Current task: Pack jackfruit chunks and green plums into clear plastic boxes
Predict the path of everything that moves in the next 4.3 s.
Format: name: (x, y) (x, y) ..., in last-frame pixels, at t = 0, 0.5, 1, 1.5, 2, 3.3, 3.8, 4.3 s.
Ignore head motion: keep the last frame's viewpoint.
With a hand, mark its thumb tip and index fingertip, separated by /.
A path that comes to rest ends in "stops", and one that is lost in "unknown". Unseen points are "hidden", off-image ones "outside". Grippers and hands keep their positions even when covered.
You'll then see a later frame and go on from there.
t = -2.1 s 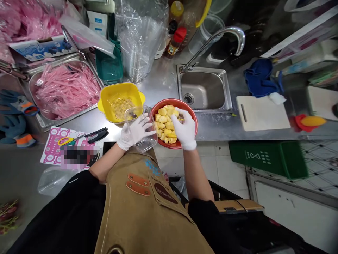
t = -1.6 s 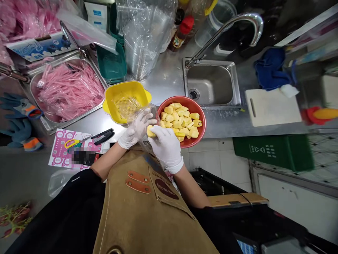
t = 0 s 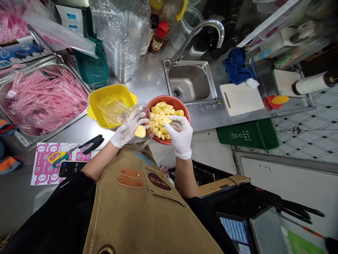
yellow jackfruit chunk: (140, 132) hidden hidden hidden (139, 134) (142, 139) (141, 137) (140, 135)
yellow jackfruit chunk: (165, 122) (137, 126) (138, 127) (139, 121) (139, 121) (143, 128) (142, 125) (140, 124)
yellow jackfruit chunk: hidden hidden hidden hidden (179, 129) (146, 118) (144, 115) (141, 114)
left hand: (125, 125)/(141, 109) (129, 127)/(139, 109) (128, 126)/(140, 110) (127, 123)/(139, 108) (119, 109)/(142, 109) (132, 115)/(150, 119) (128, 111)/(146, 114) (127, 111)/(145, 112)
right hand: (164, 123)/(167, 119) (140, 126)/(139, 123) (137, 130)/(135, 125) (136, 125)/(139, 119) (178, 133)/(176, 124) (146, 121)/(142, 117) (165, 110)/(162, 105) (155, 110)/(154, 109)

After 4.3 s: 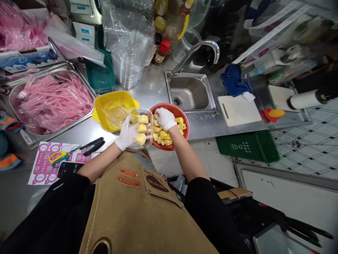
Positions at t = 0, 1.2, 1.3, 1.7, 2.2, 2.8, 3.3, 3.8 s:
left hand: (129, 115)/(147, 117) (131, 118)/(137, 114) (131, 118)/(137, 114) (130, 119)/(139, 115) (132, 115)/(145, 117) stops
right hand: (156, 116)/(155, 115) (135, 124)/(131, 119) (136, 124)/(132, 117) (134, 121)/(135, 115) (157, 110)/(154, 106) (162, 112)/(161, 110) (160, 114)/(158, 113) (162, 118)/(160, 113)

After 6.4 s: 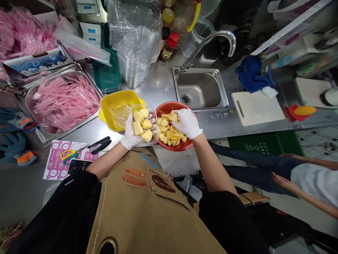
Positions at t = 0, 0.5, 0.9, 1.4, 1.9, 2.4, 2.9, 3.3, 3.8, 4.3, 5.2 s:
clear plastic box: (145, 126) (146, 125) (146, 125) (144, 124) (144, 124) (149, 132) (196, 178) outside outside outside outside
yellow jackfruit chunk: (147, 137) (147, 137) hidden hidden hidden hidden (186, 187) outside outside outside outside
yellow jackfruit chunk: (147, 125) (147, 124) (148, 124) (147, 123) (147, 122) (153, 132) (195, 177) (236, 250) outside outside outside
yellow jackfruit chunk: (145, 114) (145, 113) (146, 113) (144, 113) (145, 112) (152, 119) (202, 166) (249, 244) outside outside outside
yellow jackfruit chunk: (139, 117) (140, 117) (140, 116) (139, 116) (139, 115) (144, 122) (193, 163) (240, 237) outside outside outside
yellow jackfruit chunk: (139, 129) (140, 129) (141, 129) (140, 129) (139, 127) (144, 135) (185, 172) (228, 239) outside outside outside
yellow jackfruit chunk: (174, 117) (154, 130) (152, 139) (145, 140) (143, 138) (146, 149) (177, 182) (219, 243) outside outside outside
right hand: (173, 122)/(172, 114) (153, 137)/(151, 124) (155, 141)/(151, 134) (147, 137)/(144, 135) (142, 140)/(143, 136) (144, 150)/(148, 146) (193, 198)/(188, 183) outside/(220, 240) outside outside outside

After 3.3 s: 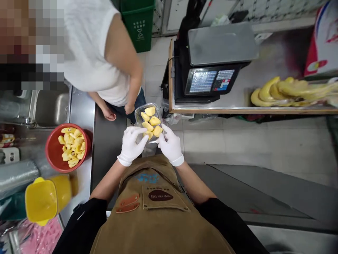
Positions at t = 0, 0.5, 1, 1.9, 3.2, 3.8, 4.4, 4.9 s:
clear plastic box: (149, 123) (185, 118) (196, 114) (211, 99) hidden (137, 120) (159, 93) (159, 93)
yellow jackfruit chunk: (157, 131) (191, 126) (201, 124) (212, 112) hidden hidden hidden hidden
yellow jackfruit chunk: (155, 121) (189, 114) (199, 113) (213, 100) hidden hidden hidden hidden
yellow jackfruit chunk: (150, 111) (182, 103) (196, 101) (213, 86) hidden hidden hidden hidden
yellow jackfruit chunk: (145, 116) (165, 112) (188, 107) (204, 92) hidden hidden hidden hidden
yellow jackfruit chunk: (147, 126) (182, 122) (192, 118) (202, 103) hidden hidden hidden hidden
yellow jackfruit chunk: (149, 135) (181, 132) (189, 126) (201, 114) hidden hidden hidden hidden
left hand: (144, 135)/(144, 131) (181, 122)/(179, 122) (190, 120)/(188, 118) (197, 116)/(200, 115) (178, 137)/(172, 147) (145, 162)/(147, 172) (125, 163)/(128, 173) outside
right hand: (158, 135)/(158, 126) (198, 130)/(192, 119) (206, 126)/(199, 115) (217, 112)/(211, 104) unknown

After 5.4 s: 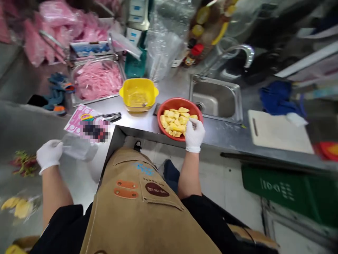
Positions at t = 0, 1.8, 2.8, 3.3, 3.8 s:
clear plastic box: (78, 147) (194, 166) (205, 189) (220, 154) (218, 128)
left hand: (63, 144)/(62, 145) (207, 157)/(195, 154) (208, 193)/(191, 181) (226, 157)/(213, 156) (216, 143)/(214, 144)
right hand: (188, 122)/(187, 120) (203, 198)/(202, 198) unknown

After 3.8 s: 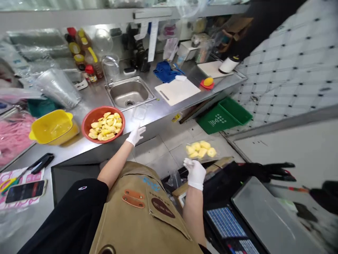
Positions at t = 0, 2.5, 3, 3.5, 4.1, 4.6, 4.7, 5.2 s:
clear plastic box: (201, 150) (65, 118) (66, 119) (82, 113) (103, 129) (116, 156) (117, 166) (193, 240)
yellow jackfruit chunk: hidden hidden hidden (93, 112) (102, 135) (114, 158) (124, 164) (179, 223)
left hand: (138, 123)/(142, 125) (60, 118)/(76, 115) (62, 119)/(76, 117) (80, 111)/(95, 111) (105, 125)/(117, 128) (121, 143)/(134, 153) (128, 148)/(140, 159) (185, 214)/(188, 222)
right hand: (184, 158)/(186, 160) (108, 118)/(109, 121) (108, 117)/(109, 114) (89, 114)/(97, 110) (100, 140)/(103, 131) (112, 170)/(122, 161) (116, 177)/(135, 175) (169, 215)/(201, 239)

